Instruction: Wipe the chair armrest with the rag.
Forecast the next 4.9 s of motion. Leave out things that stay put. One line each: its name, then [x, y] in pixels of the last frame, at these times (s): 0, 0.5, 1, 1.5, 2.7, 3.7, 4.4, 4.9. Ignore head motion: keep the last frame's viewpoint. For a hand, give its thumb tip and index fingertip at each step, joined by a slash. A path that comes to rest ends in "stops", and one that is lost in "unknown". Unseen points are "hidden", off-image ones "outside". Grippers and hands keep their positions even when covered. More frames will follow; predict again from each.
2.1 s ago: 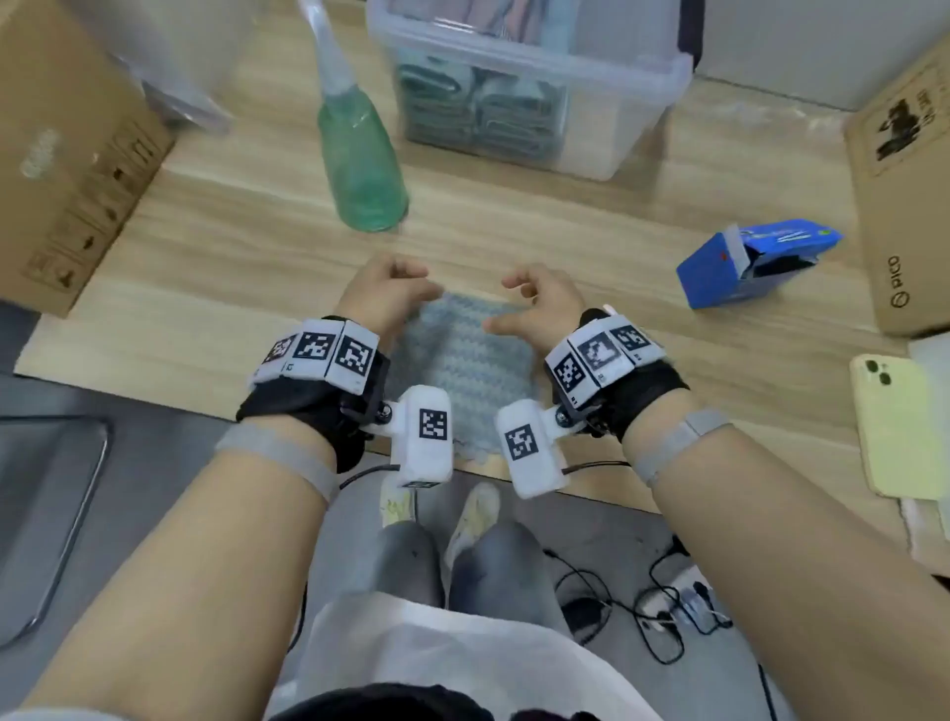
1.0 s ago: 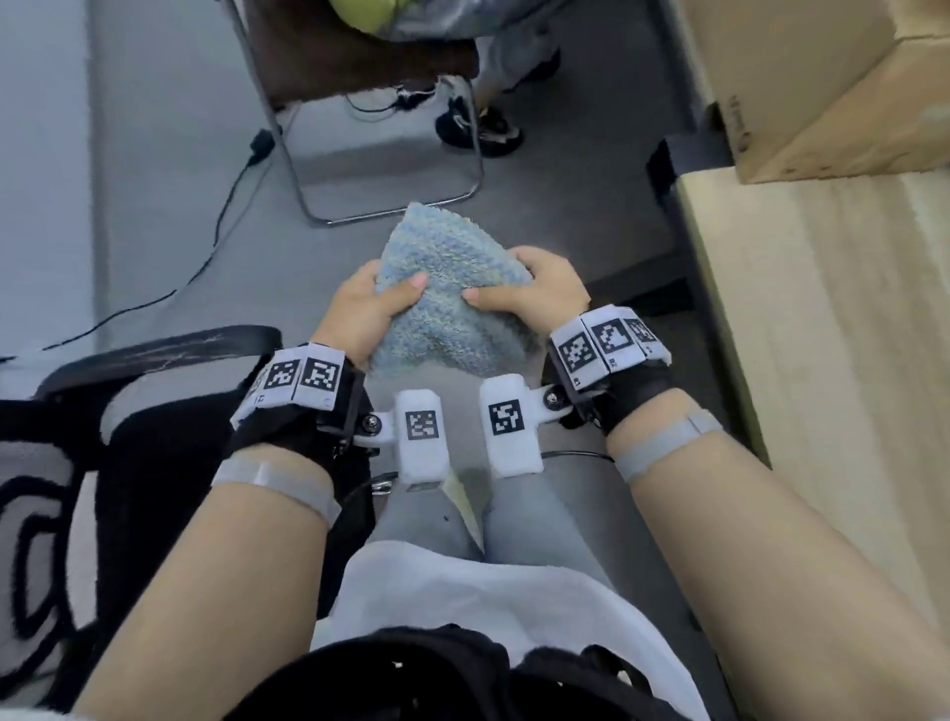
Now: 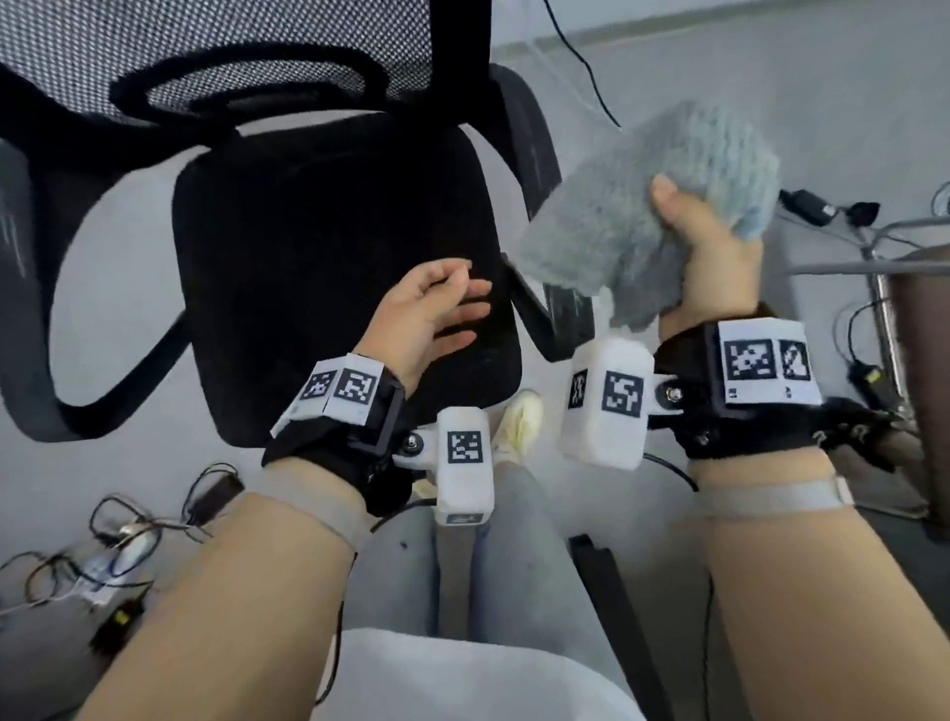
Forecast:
light blue knitted rag: [653, 208] [583, 254] [524, 295] [467, 221] [451, 185] [477, 278] [476, 269] [499, 311]
left hand: [465, 269]/[478, 262] [541, 298]/[558, 279] [477, 325]/[501, 319] [439, 376]/[455, 360] [435, 399]/[444, 395] [484, 364]/[492, 353] [480, 366]/[485, 352] [480, 358]/[483, 347]
right hand: [646, 188]/[668, 160] [568, 293]/[564, 261] [511, 335]/[506, 316] [484, 270]/[474, 206] [471, 204]/[449, 145] [496, 292]/[462, 268] [483, 307]/[453, 298] [509, 346]/[476, 349]

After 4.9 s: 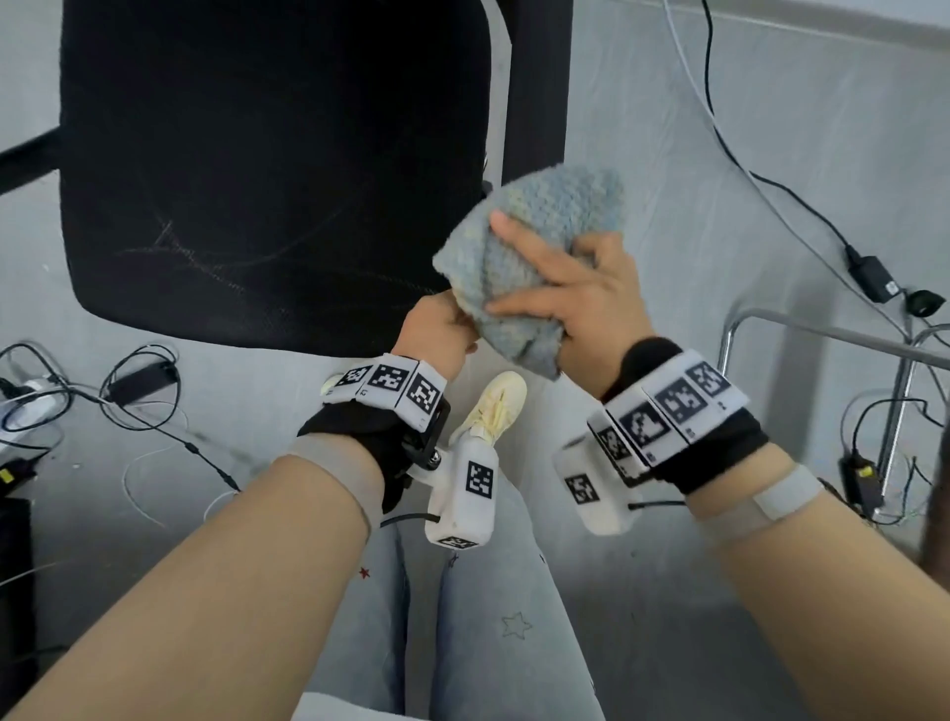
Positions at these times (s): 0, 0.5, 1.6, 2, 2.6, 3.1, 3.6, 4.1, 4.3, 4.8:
light blue knitted rag: [531, 260] [555, 290] [355, 205] outside outside outside outside outside outside outside
left hand: [483, 317]/[490, 305] [494, 306]/[507, 295] [289, 202]/[312, 183] outside outside outside outside outside outside outside
right hand: [526, 312]/[485, 301] [547, 328]/[521, 308] [357, 191]/[363, 172] outside outside outside outside outside outside outside

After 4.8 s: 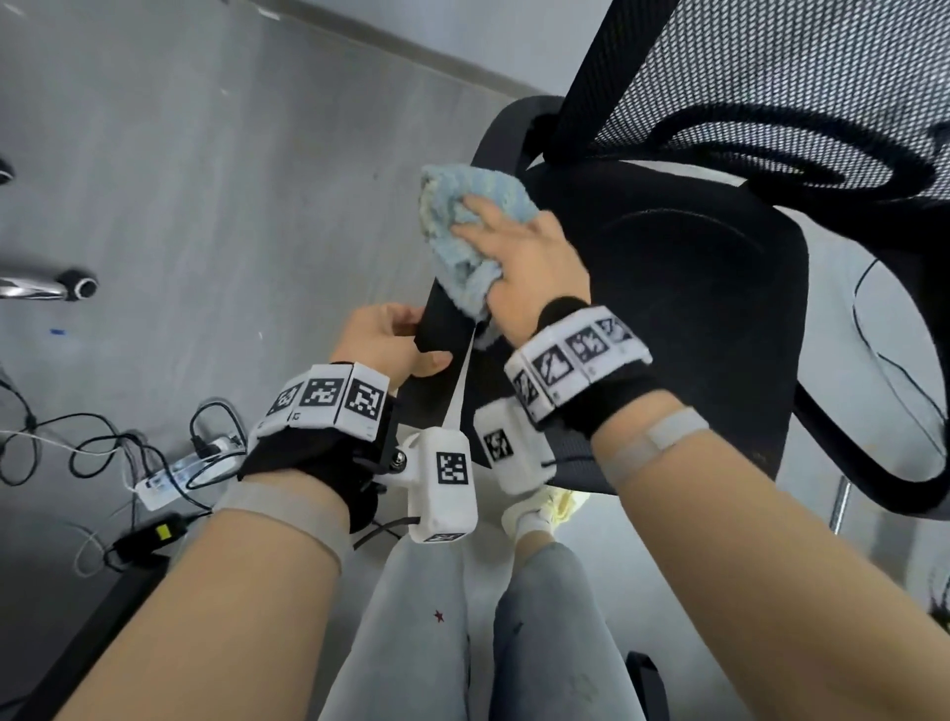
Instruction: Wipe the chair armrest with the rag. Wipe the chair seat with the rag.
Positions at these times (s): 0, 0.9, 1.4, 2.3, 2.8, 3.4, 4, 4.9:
light blue knitted rag: [472, 233] [679, 356] [647, 350] [631, 340] [710, 388] [730, 402] [711, 422] [757, 437]
left hand: [446, 356]/[448, 317] [456, 333]/[439, 296] [497, 416]/[485, 371] [501, 441]/[488, 366] [576, 452]/[552, 381] [590, 447]/[572, 382] [604, 455]/[590, 389] [622, 450]/[603, 390]
right hand: [497, 258]/[449, 213] [681, 358]/[676, 327] [648, 375]/[640, 329] [627, 375]/[602, 330] [701, 427]/[678, 377] [708, 442]/[689, 388] [693, 450]/[661, 419] [738, 456]/[727, 424]

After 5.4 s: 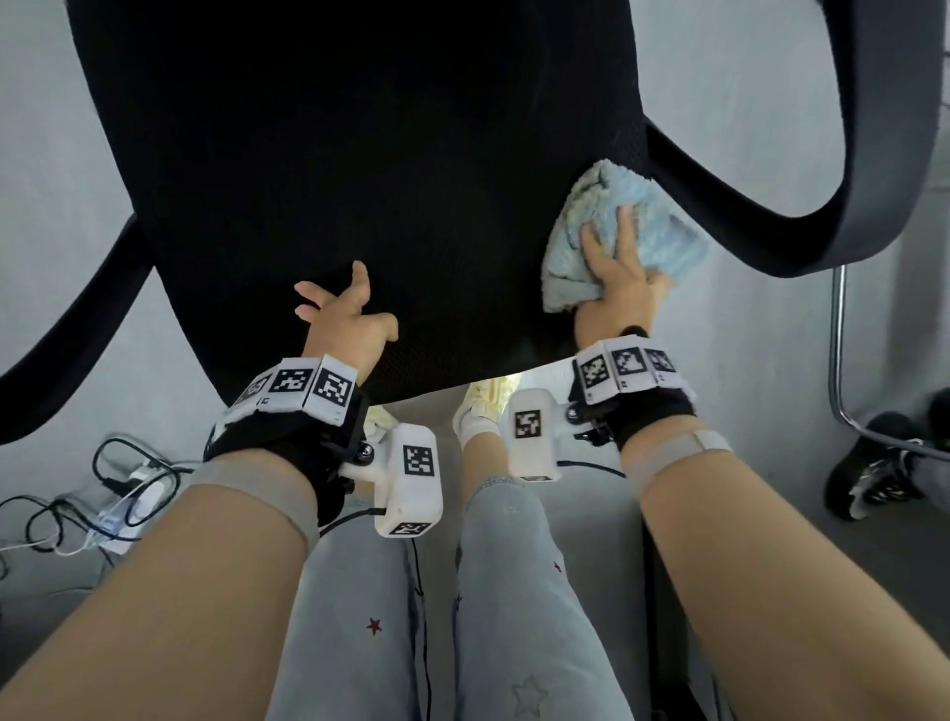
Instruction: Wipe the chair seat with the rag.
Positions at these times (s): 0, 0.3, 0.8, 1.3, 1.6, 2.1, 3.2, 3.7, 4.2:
light blue knitted rag: [616, 235] [496, 241] [505, 211] [434, 191] outside [482, 86] outside outside outside
left hand: [393, 331]/[363, 264] [383, 324]/[361, 260] [374, 309]/[286, 253] [407, 242]/[356, 163] [395, 239]/[359, 170] [386, 249]/[365, 173] [367, 233]/[364, 174] [361, 234]/[363, 179] [358, 237]/[363, 178]
right hand: [612, 297]/[582, 226] [491, 292]/[466, 234] [495, 263]/[448, 213] [433, 227]/[388, 182] [626, 9]/outside [479, 134]/[439, 94] [517, 8]/outside outside outside

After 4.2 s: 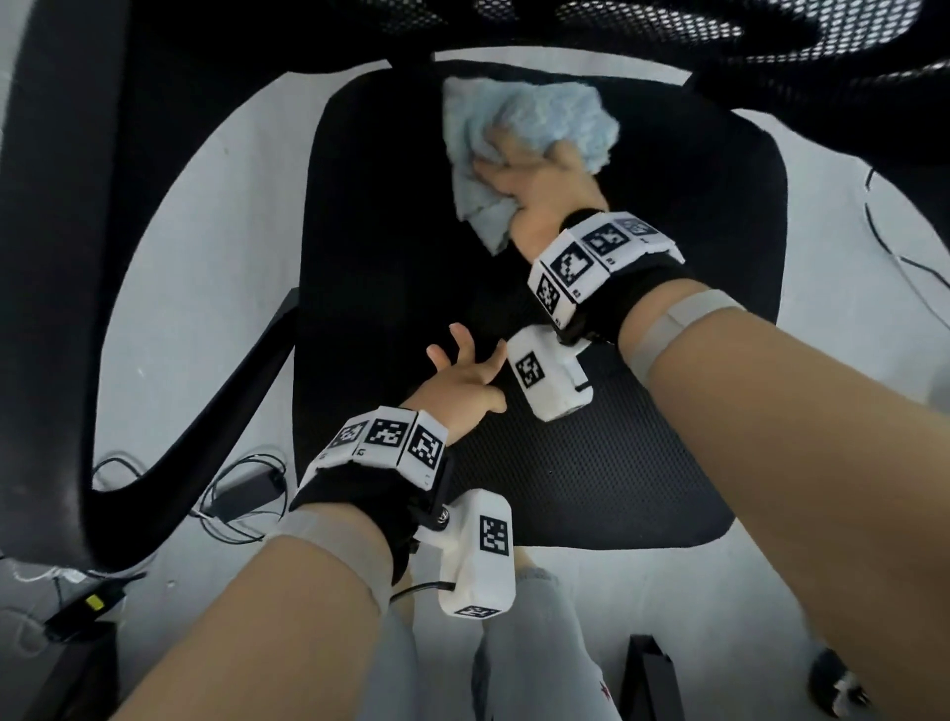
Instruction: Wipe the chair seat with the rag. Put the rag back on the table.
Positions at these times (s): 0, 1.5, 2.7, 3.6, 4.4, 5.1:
light blue knitted rag: [522, 149] [518, 296] [701, 397] [458, 395] [504, 513] outside
left hand: [498, 403]/[506, 339] [348, 452]/[344, 363] [430, 451]/[341, 366] [369, 466]/[356, 379] [489, 552]/[418, 414] outside/[661, 699]
right hand: [511, 193]/[471, 154] [502, 368]/[465, 294] [674, 452]/[668, 368] [462, 442]/[416, 395] [527, 506]/[499, 484] outside/[664, 709]

